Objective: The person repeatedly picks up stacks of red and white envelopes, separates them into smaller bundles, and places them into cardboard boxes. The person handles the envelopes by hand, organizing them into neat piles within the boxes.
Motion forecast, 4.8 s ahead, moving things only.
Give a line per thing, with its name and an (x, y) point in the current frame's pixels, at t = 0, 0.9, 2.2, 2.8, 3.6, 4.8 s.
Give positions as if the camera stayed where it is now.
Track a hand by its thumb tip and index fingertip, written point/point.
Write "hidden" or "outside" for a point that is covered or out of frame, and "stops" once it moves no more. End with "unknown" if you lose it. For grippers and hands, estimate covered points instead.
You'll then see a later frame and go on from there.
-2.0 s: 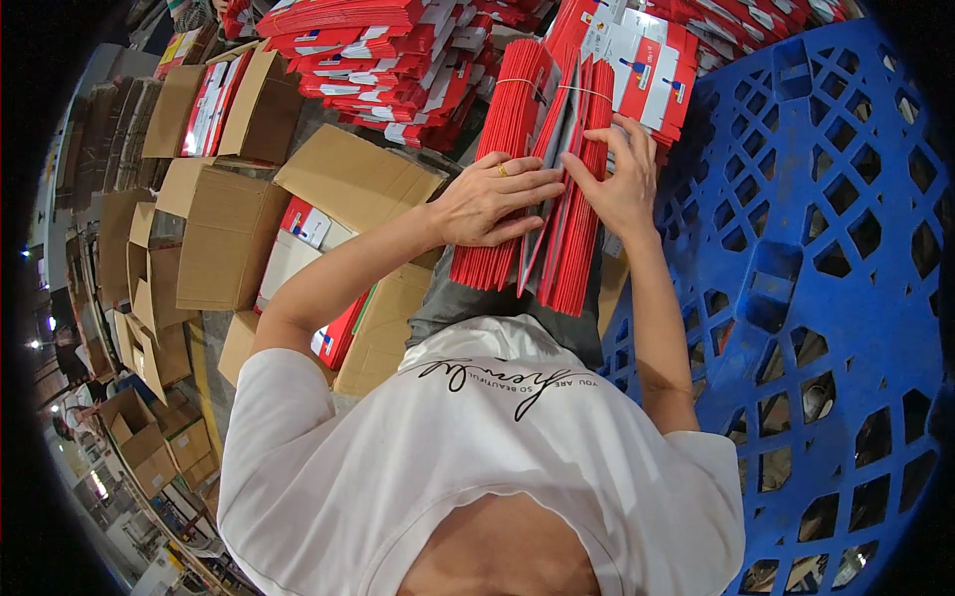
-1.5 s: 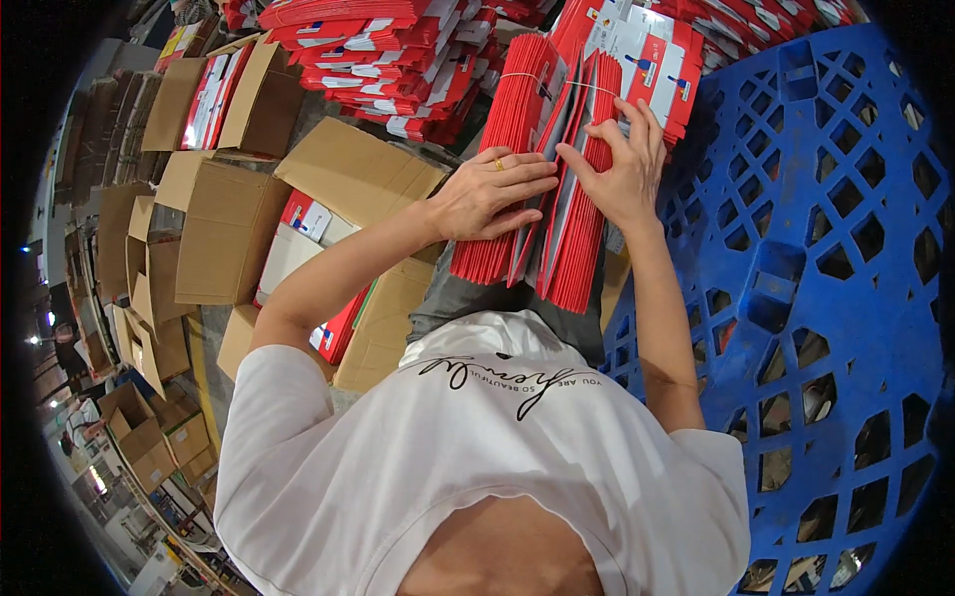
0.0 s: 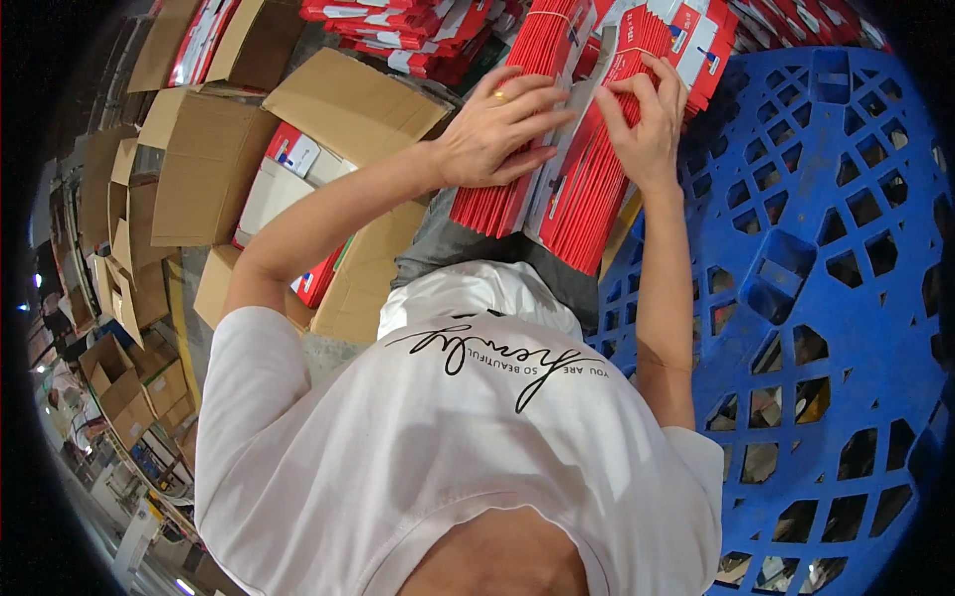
banded bundle of red and white envelopes: (521, 107) (539, 103) (550, 108) (562, 110) (564, 109) (575, 131)
left hand: (546, 150)/(579, 118) (531, 157)/(562, 130) (534, 157)/(565, 128) (545, 161)/(573, 128) (537, 162)/(568, 123) (555, 168)/(576, 125)
right hand: (595, 94)/(617, 87) (607, 99)/(595, 72) (588, 94)/(607, 82) (598, 97)/(614, 82) (605, 97)/(612, 78) (590, 91)/(592, 59)

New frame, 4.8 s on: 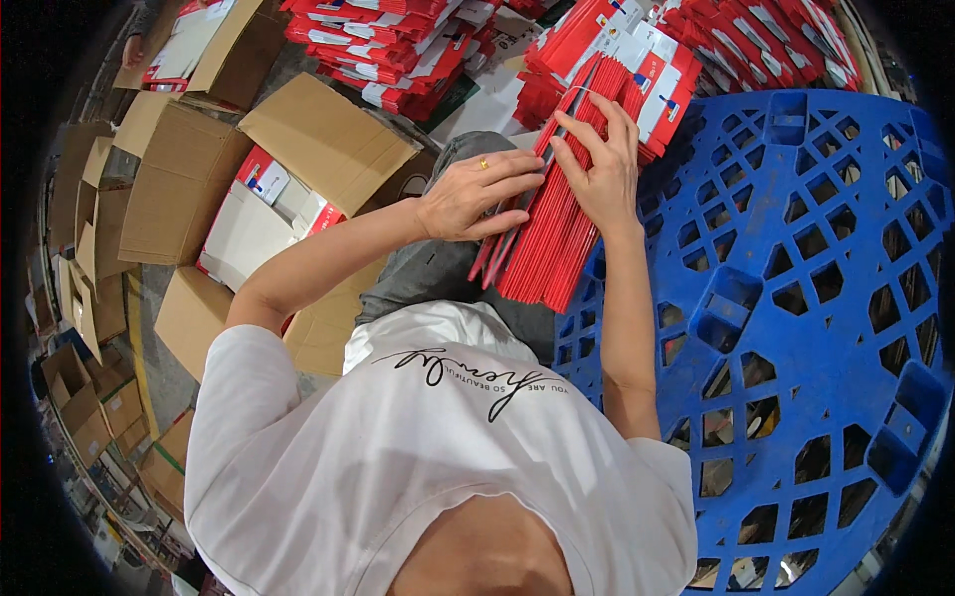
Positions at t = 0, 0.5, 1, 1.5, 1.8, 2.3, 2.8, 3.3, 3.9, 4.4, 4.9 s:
banded bundle of red and white envelopes: (540, 182) (520, 175) (486, 150) (402, 158) (347, 231) hidden hidden hidden hidden hidden hidden
banded bundle of red and white envelopes: (577, 209) (576, 203) (555, 194) (579, 180) (451, 75) (370, 180) (294, 224) (273, 236) (271, 236) (262, 236) (262, 236)
banded bundle of red and white envelopes: (633, 70) (633, 70) (633, 70) (633, 70) (633, 70) (633, 70) (633, 70) (633, 70) (633, 70) (633, 70) (607, 75)
left hand: (520, 216)/(542, 177) (497, 187)/(514, 140) (515, 196)/(482, 100) (384, 175)/(382, 136) (308, 221)/(311, 183) (308, 208)/(319, 189) (244, 250)/(265, 241) (251, 262)/(255, 262) (247, 266)/(252, 269) (320, 129)/(304, 110) (572, 34)/(557, 33)
right hand: (557, 143)/(563, 114) (593, 139)/(595, 109) (576, 178)/(546, 150) (643, 144)/(618, 110) (590, 114)/(596, 78) (461, 146)/(480, 119) (325, 166)/(340, 162) (317, 209)/(319, 169) (329, 225)/(313, 183) (621, 115)/(622, 108) (660, 111)/(664, 116)

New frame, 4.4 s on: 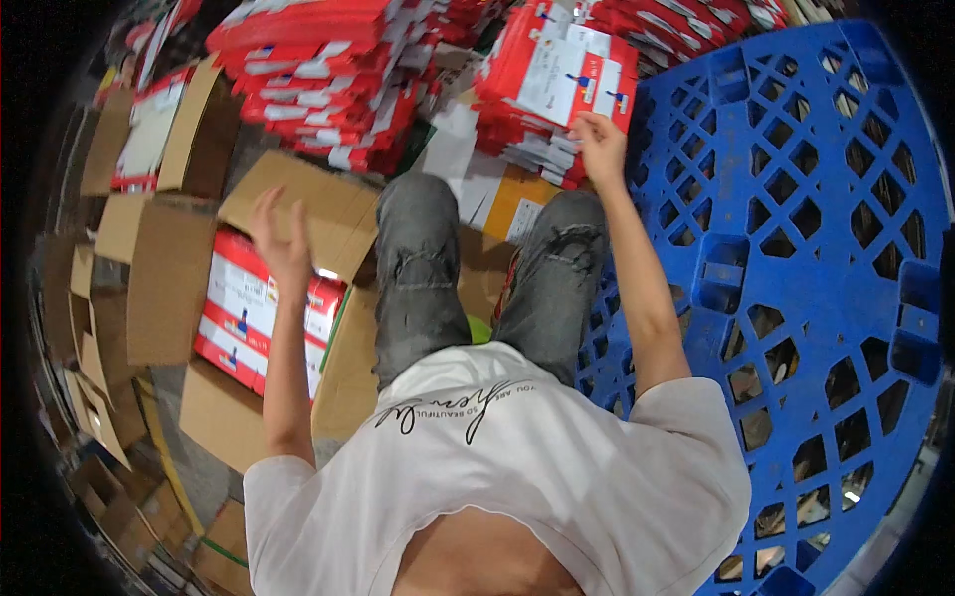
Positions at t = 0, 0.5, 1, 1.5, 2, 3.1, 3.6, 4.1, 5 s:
banded bundle of red and white envelopes: (567, 72) (553, 86) (560, 91) (599, 37) (265, 63) (466, 193) (475, 202) (483, 195) (483, 199)
banded bundle of red and white envelopes: hidden hidden hidden hidden (585, 66) (501, 248) (520, 247) (524, 223) (522, 200)
left hand: (302, 203)/(283, 188) (512, 55)/(497, 57) (545, 52)/(521, 50) outside (143, 112)/(151, 100) (488, 220)/(449, 193) (500, 217)/(461, 199) (506, 211)/(465, 189) (519, 282)/(539, 246)
right hand: (578, 122)/(577, 115) (612, 106)/(616, 110) (609, 113)/(612, 115) (636, 104)/(626, 103) (629, 68)/(628, 73) (507, 200)/(481, 200) (520, 198)/(500, 187) (513, 196)/(503, 175) (544, 189)/(544, 162)

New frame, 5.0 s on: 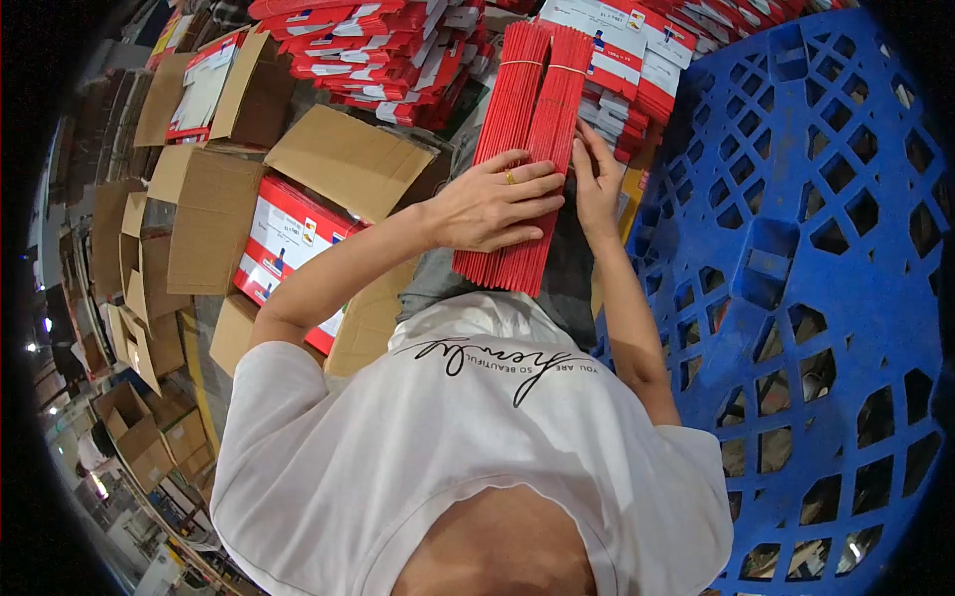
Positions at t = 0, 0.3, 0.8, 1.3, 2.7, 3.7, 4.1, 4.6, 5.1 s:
banded bundle of red and white envelopes: (501, 146) (481, 141) (479, 139) (476, 136) (481, 140) (481, 140) (484, 141) stops
banded bundle of red and white envelopes: (546, 152) (520, 142) (526, 140) (533, 151) (539, 157) (554, 164) (551, 165) (556, 167) (565, 168)
left hand: (536, 235)/(560, 199) (519, 228)/(540, 187) (519, 218)/(531, 185) (511, 214)/(535, 176) (516, 212)/(550, 176) (513, 208)/(542, 179) (515, 209)/(541, 181) (510, 205)/(538, 174) (518, 207)/(538, 174)
right hand: (572, 143)/(575, 117) (548, 137)/(566, 110) (557, 137)/(566, 132) (578, 136)/(591, 124) (544, 139)/(577, 118) (586, 142)/(586, 120) (553, 141)/(576, 120) (578, 140)/(568, 116) (571, 137)/(574, 102)

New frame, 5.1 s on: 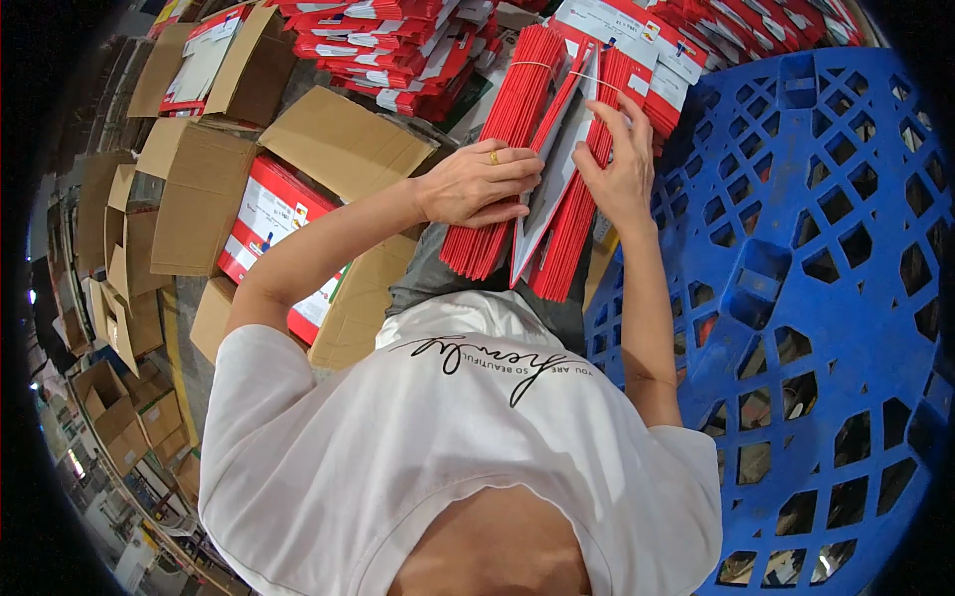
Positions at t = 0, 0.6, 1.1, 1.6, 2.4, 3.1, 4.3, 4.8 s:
banded bundle of red and white envelopes: (498, 137) (505, 140) (503, 139) (510, 140) (515, 141) (516, 144) (519, 141) (517, 151)
right hand: (580, 144)/(587, 110) (557, 138)/(582, 116) (591, 150)/(603, 114) (588, 148)/(600, 128) (573, 146)/(574, 134) (575, 148)/(591, 124) (552, 146)/(575, 134) (571, 150)/(572, 139)

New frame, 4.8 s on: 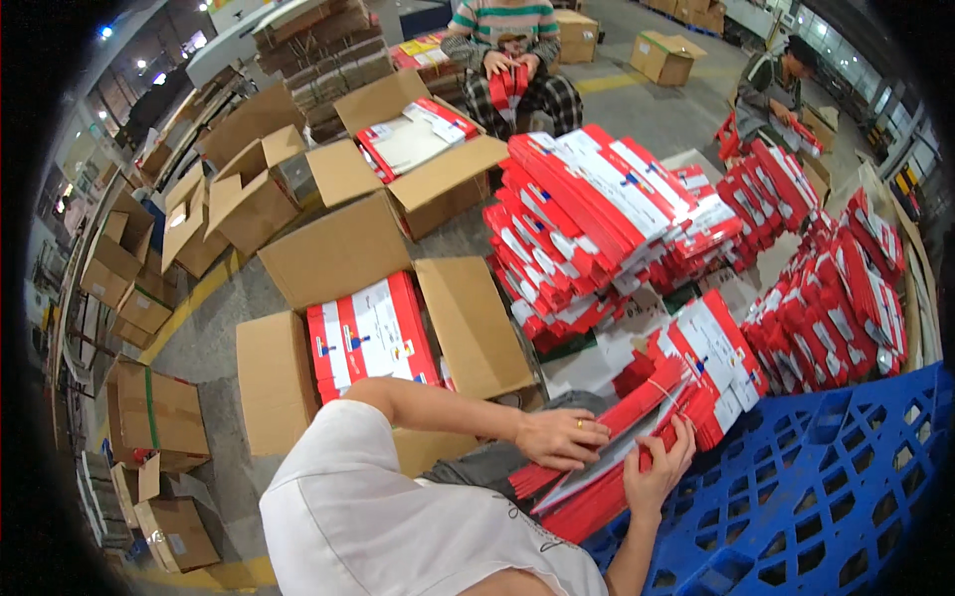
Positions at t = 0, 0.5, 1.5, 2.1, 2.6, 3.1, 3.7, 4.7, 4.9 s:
right hand: (637, 449)/(642, 443) (625, 441)/(644, 449) (629, 447)/(644, 449) (629, 445)/(645, 449) (635, 448)/(655, 445) (635, 455)/(648, 443) (635, 447)/(649, 424) (631, 449)/(649, 433) (630, 443)/(652, 435)

